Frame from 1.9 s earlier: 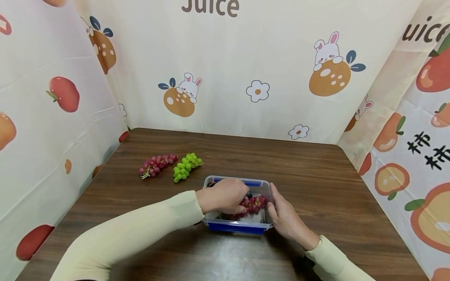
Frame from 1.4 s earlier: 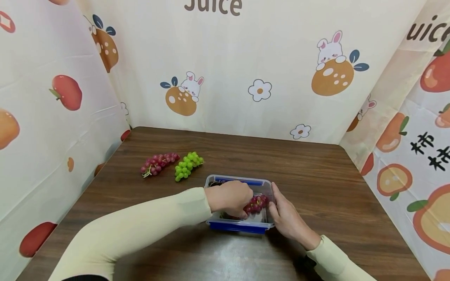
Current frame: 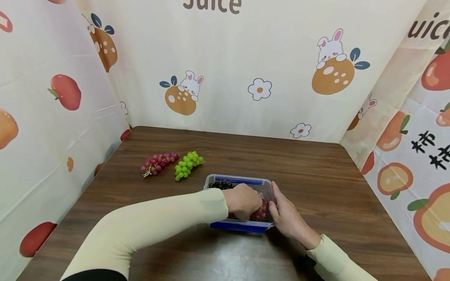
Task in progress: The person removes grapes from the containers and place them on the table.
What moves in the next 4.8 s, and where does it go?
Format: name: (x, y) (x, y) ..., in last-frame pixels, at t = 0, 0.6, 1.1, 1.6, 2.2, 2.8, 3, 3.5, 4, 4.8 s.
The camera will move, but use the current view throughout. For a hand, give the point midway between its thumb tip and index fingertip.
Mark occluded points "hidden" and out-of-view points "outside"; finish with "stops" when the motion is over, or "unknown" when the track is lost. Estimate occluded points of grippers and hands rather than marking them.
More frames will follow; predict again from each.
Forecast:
bunch of red grapes: (255, 212) (247, 209) (239, 201) (229, 193) (200, 182) (187, 187) (183, 189) (180, 197) stops
left hand: (249, 215) (248, 211) (240, 200) (227, 188) (200, 178) (184, 185) (181, 189) (179, 196) (179, 200) (183, 194)

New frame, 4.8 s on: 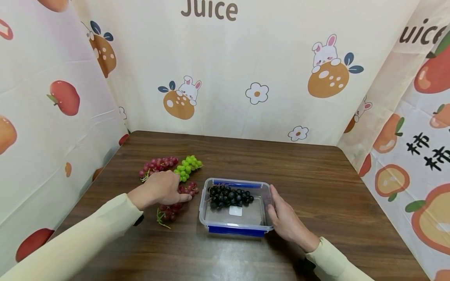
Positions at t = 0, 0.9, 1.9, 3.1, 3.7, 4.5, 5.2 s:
bunch of black grapes: (231, 197) (231, 197) (231, 197) (235, 198) (236, 204) (236, 201) (224, 182)
left hand: (181, 197) (209, 183) (228, 192) (231, 208) (230, 208) (235, 204) (222, 189)

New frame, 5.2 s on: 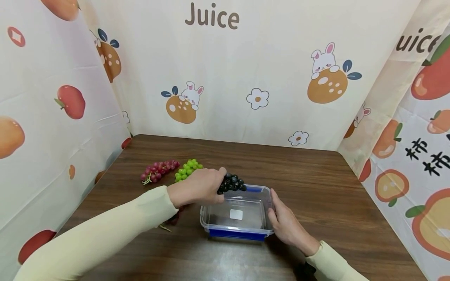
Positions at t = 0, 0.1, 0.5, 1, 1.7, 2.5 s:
bunch of black grapes: (225, 184) (220, 182) (203, 175) (188, 172) (170, 173) (154, 186)
left hand: (222, 192) (219, 189) (201, 183) (184, 178) (167, 179) (151, 189)

